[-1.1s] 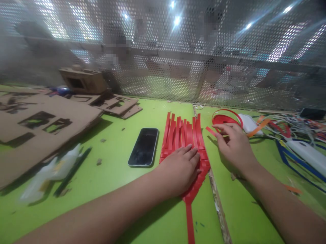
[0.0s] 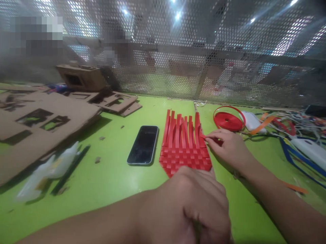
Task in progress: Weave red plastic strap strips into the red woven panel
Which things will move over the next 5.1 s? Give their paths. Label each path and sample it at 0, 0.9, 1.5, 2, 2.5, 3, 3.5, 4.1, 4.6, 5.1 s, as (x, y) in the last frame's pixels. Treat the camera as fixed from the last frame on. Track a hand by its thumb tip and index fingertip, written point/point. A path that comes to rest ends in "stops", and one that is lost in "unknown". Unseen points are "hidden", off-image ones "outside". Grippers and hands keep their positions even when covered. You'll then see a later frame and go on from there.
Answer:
long red plastic strap: (204, 136) (202, 134) (203, 135) (203, 135) (203, 134) (203, 133) (203, 130) (199, 128) (202, 131) (201, 132)
right hand: (208, 139)/(205, 139) (206, 136)/(202, 136) (208, 137)/(202, 136) (208, 137)/(203, 136) (208, 135)/(204, 134) (206, 135)/(200, 134) (207, 131)/(202, 131) (208, 135)/(196, 128) (205, 135)/(198, 132) (206, 137)/(195, 133)

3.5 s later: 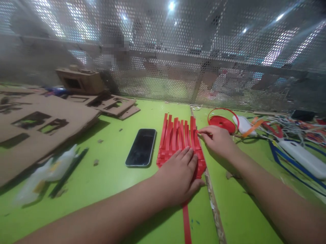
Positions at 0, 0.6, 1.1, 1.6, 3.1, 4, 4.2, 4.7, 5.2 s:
long red plastic strap: (199, 133) (195, 131) (197, 134) (196, 135) (197, 135) (195, 136) (195, 138) (198, 140) (198, 142)
right hand: (202, 134)/(197, 134) (203, 138)/(192, 131) (200, 138)/(194, 135) (201, 139)/(191, 136) (198, 133)/(190, 130) (194, 134)/(189, 131) (193, 135)/(191, 130) (194, 139)/(194, 138) (196, 143)/(192, 145)

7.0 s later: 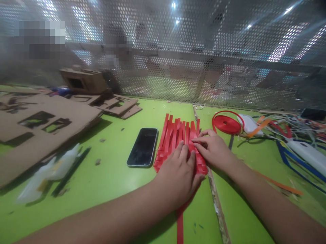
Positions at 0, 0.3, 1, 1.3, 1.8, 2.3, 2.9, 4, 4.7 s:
long red plastic strap: (195, 141) (193, 142) (195, 141) (204, 137) (204, 134) (204, 134) (202, 139) stops
left hand: (208, 175)/(195, 153) (207, 176)/(193, 160) (206, 175)/(192, 161) (205, 174)/(191, 163) (203, 174)/(190, 165) (203, 173)/(190, 165) (203, 173)/(190, 164) (204, 174)/(196, 155) (204, 174)/(196, 156)
right hand: (196, 143)/(191, 142) (196, 142)/(191, 140) (199, 144)/(190, 141) (209, 137)/(203, 123) (204, 135)/(202, 130) (204, 136)/(202, 131) (203, 141)/(201, 138) (201, 142)/(199, 139) (205, 139)/(205, 136)

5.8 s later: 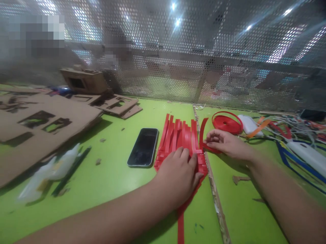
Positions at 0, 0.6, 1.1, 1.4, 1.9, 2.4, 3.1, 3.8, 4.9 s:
long red plastic strap: (207, 145) (203, 143) (204, 144) (204, 144) (204, 144) (203, 145) (204, 133) (201, 138) (199, 138)
left hand: (206, 173)/(197, 154) (205, 173)/(197, 156) (205, 174)/(195, 157) (205, 174)/(189, 166) (206, 175)/(189, 165) (204, 174)/(189, 165) (205, 175)/(189, 167) (205, 175)/(189, 166) (205, 175)/(189, 164)
right hand: (206, 145)/(207, 141) (202, 145)/(203, 141) (205, 146)/(204, 145) (204, 146)/(203, 146) (203, 147)/(202, 144) (203, 147)/(202, 142) (211, 136)/(206, 136) (207, 140)/(200, 141) (204, 142)/(195, 142)

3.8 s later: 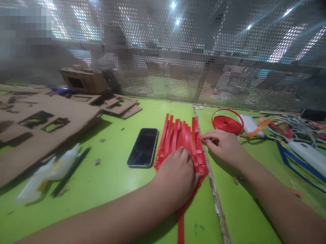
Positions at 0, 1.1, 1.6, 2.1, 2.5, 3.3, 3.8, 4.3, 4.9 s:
long red plastic strap: (201, 138) (199, 138) (201, 140) (202, 142) (199, 143) (198, 141) (195, 143) (192, 142) (192, 142)
left hand: (205, 175)/(189, 166) (205, 175)/(189, 164) (203, 174)/(195, 155) (204, 175)/(196, 153) (205, 175)/(195, 155) (205, 175)/(195, 155) (204, 174)/(195, 155) (205, 176)/(195, 152) (205, 175)/(195, 152)
right hand: (207, 140)/(200, 140) (204, 142)/(195, 142) (200, 142)/(200, 138) (202, 146)/(202, 143) (201, 145)/(199, 143) (199, 142)/(197, 138) (193, 143)/(198, 133) (192, 144)/(192, 134) (192, 144)/(192, 136)

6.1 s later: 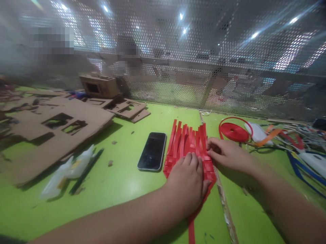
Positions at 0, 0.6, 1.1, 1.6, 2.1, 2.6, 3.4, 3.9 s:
long red plastic strap: (207, 150) (194, 142) (197, 141) (195, 141) (196, 142) (195, 147) (195, 146) (200, 147)
left hand: (215, 184)/(203, 161) (215, 181)/(202, 160) (191, 149)/(194, 150) (191, 133)/(193, 131) (191, 130)/(191, 132) (206, 180)/(198, 160) (209, 182)/(197, 159) (208, 173)/(195, 162)
right hand: (208, 152)/(208, 153) (196, 150)/(191, 146) (197, 149)/(193, 144) (196, 150)/(195, 147) (197, 150)/(195, 146) (196, 151)/(196, 147) (197, 148)/(195, 146) (202, 147)/(199, 147)

